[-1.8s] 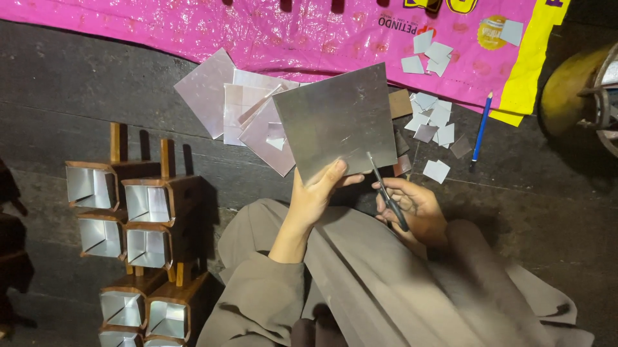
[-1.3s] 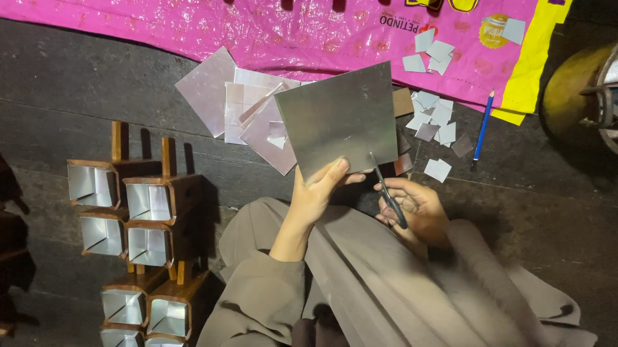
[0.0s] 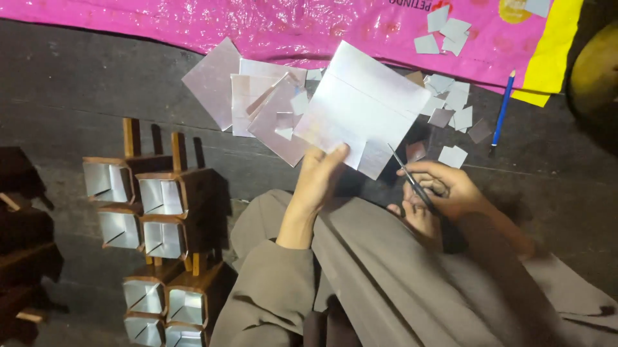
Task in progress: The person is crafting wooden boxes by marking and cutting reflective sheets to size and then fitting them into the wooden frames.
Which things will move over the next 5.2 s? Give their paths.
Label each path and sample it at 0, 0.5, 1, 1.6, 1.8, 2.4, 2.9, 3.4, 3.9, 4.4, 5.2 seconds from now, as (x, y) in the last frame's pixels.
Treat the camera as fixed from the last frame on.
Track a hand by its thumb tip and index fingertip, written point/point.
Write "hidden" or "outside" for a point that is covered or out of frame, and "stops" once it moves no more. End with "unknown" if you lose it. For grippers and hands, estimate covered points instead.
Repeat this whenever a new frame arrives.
large reflective metal sheet: (362, 109) (374, 108) (374, 110) (376, 112) (376, 112) (384, 117) (385, 117) (396, 127) (396, 125) (385, 96) (323, 78)
black-handled scissors: (412, 181) (403, 190) (399, 197) (398, 197) (399, 197) (398, 192) (402, 193) (402, 190) (402, 188) (403, 185) (430, 167)
small greenish metal offcut: hidden hidden hidden hidden hidden hidden hidden (380, 180) (370, 176) (364, 160) hidden
left hand: (346, 147)/(347, 140) (363, 158)/(363, 151) (364, 159)/(364, 153) (365, 159)/(365, 154) (364, 160)/(365, 154) (371, 163)/(372, 156) (371, 166)/(371, 160) (379, 172)/(379, 167) (369, 172)/(371, 175) (356, 151)/(361, 151) (322, 131)/(326, 131)
right hand: (416, 200)/(408, 167) (399, 210)/(393, 178) (394, 214)/(386, 185) (394, 215)/(385, 186) (396, 212)/(387, 185) (394, 209)/(387, 179) (395, 209)/(391, 180) (398, 204)/(394, 183) (405, 208)/(398, 190) (399, 211)/(392, 167) (421, 169)/(423, 141)

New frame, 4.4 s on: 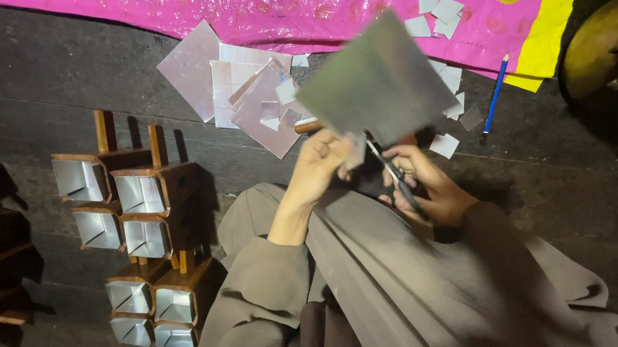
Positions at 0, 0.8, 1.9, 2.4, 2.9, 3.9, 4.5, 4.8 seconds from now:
large reflective metal sheet: (376, 82) (310, 64) (323, 96) (323, 101) (330, 102) (333, 103) (345, 106) (349, 109)
black-handled scissors: (396, 176) (423, 157) (388, 177) stops
small greenish metal offcut: (354, 151) hidden (413, 87) stops
left hand: (346, 142)/(352, 142) (310, 121)/(315, 121) (333, 132)/(325, 124) (336, 130)/(333, 131) (343, 136)/(337, 129) (347, 140)/(342, 127) (358, 146)/(356, 143) (362, 150)/(358, 138)
right hand: (391, 204)/(384, 158) (414, 159)/(416, 130) (389, 195)/(383, 163) (392, 200)/(379, 170) (388, 199)/(374, 169) (386, 199)/(377, 169) stops

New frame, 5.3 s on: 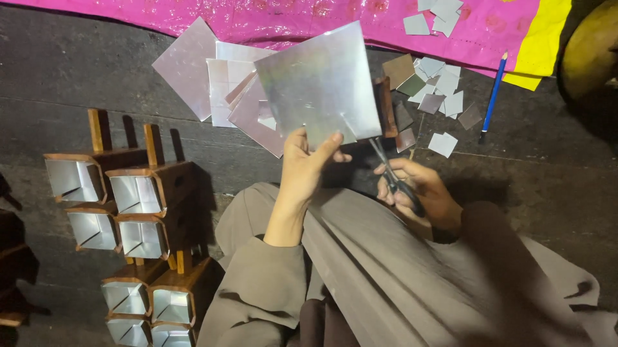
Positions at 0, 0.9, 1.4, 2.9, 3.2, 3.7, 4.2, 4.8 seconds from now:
large reflective metal sheet: (319, 87) (371, 84) (371, 89) (388, 95) (391, 96) (331, 68) (386, 93) (386, 110)
black-handled scissors: (392, 174) (390, 181) (388, 183) (390, 178) (389, 178) (387, 178) (406, 153) (407, 158)
small bluish metal offcut: hidden hidden hidden (370, 162) (366, 165) (337, 133) (358, 152) (384, 158)
left hand: (338, 131)/(333, 136) (352, 145)/(350, 135) (352, 145)/(350, 137) (365, 156)/(364, 147) (355, 154)/(358, 153) (328, 131)/(330, 124) (346, 144)/(353, 141) (341, 141)/(363, 136)
right hand: (395, 195)/(377, 168) (388, 201)/(377, 173) (386, 201)/(374, 174) (385, 196)/(377, 166) (386, 196)/(378, 166) (382, 206)/(378, 172) (427, 173)/(416, 136) (426, 174)/(413, 146)

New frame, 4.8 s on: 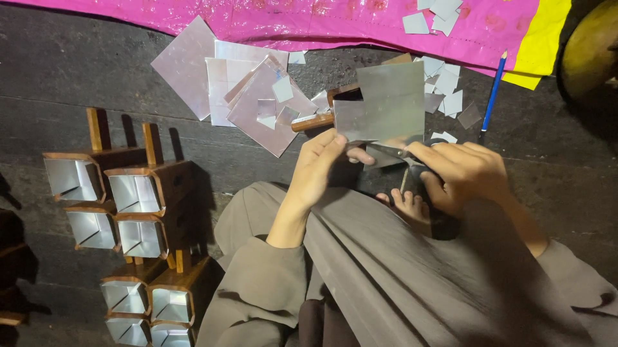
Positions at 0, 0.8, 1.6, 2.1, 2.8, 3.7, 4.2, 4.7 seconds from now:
large reflective metal sheet: (386, 108) (378, 84) (352, 72) (339, 80) (324, 97) (333, 103) (335, 104) (349, 104)
black-handled scissors: (408, 157) (406, 167) (414, 146) (400, 166) (385, 182) (382, 183) (383, 183) (387, 177)
small bluish metal offcut: (384, 156) (375, 100) (521, 123) stops
left hand: (342, 139)/(363, 134) (344, 137)/(360, 128) (309, 124)/(321, 134) (290, 142)/(315, 119) (345, 129)/(341, 137) (361, 136)/(349, 147) (356, 139)/(350, 144) (371, 147)/(359, 157)
right hand: (427, 173)/(413, 145) (428, 174)/(396, 175) (416, 172)/(400, 144) (395, 186)/(391, 152) (384, 202)/(379, 169) (381, 204)/(368, 176) (380, 202)/(369, 171) (385, 196)/(375, 166)

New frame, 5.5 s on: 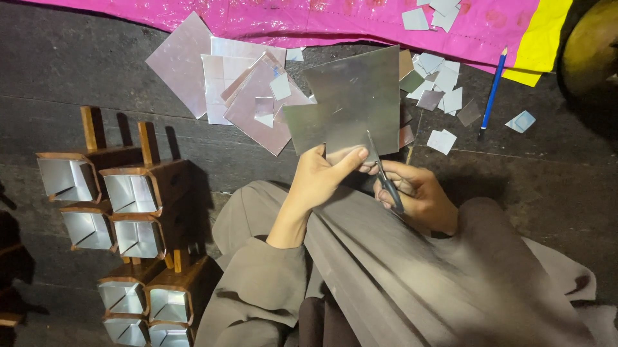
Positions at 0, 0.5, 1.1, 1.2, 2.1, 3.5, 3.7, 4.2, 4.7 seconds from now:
large reflective metal sheet: (351, 106) (346, 102) (340, 93) (339, 93) (372, 90) (379, 90) (379, 90) (389, 102) (383, 94)
small gray-brown metal offcut: hidden hidden hidden hidden hidden hidden hidden (368, 155) (348, 146)
left hand: (369, 148)/(362, 155) (367, 143)/(362, 145) (335, 135)/(324, 134) (343, 134)/(333, 135) (350, 140)/(344, 120) (355, 145)/(350, 124) (355, 142)/(351, 125) (367, 151)/(365, 137) (340, 137)/(345, 142)

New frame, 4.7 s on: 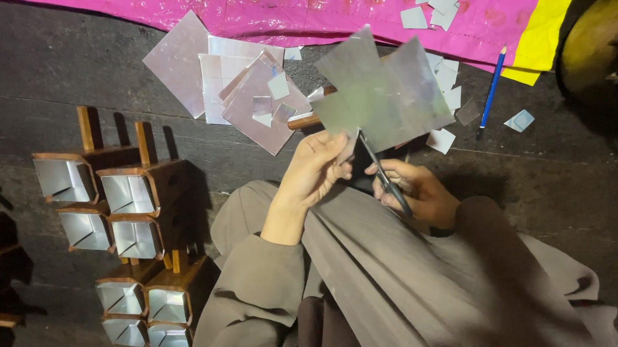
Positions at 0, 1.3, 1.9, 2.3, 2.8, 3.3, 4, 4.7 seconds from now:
large reflective metal sheet: (382, 94) (349, 83) (322, 103) (323, 103) (329, 106) (331, 107) (337, 109) (345, 113)
black-handled scissors: (385, 178) (412, 152) (386, 178) (382, 182) (383, 181) (384, 180) (386, 177) (387, 175)
small gray-brown metal offcut: (348, 147) (431, 66) stops
left hand: (340, 138)/(345, 143) (326, 128)/(328, 129) (337, 127)/(338, 128) (338, 124)/(341, 129) (342, 127)/(345, 132) (344, 130)/(344, 131) (349, 135)/(349, 136) (360, 144)/(359, 142)
right hand: (385, 199)/(371, 171) (412, 171)/(405, 138) (387, 199)/(376, 165) (384, 203)/(366, 174) (386, 199)/(368, 169) (384, 199)/(370, 170) (386, 195)/(373, 162) (384, 194)/(372, 165)

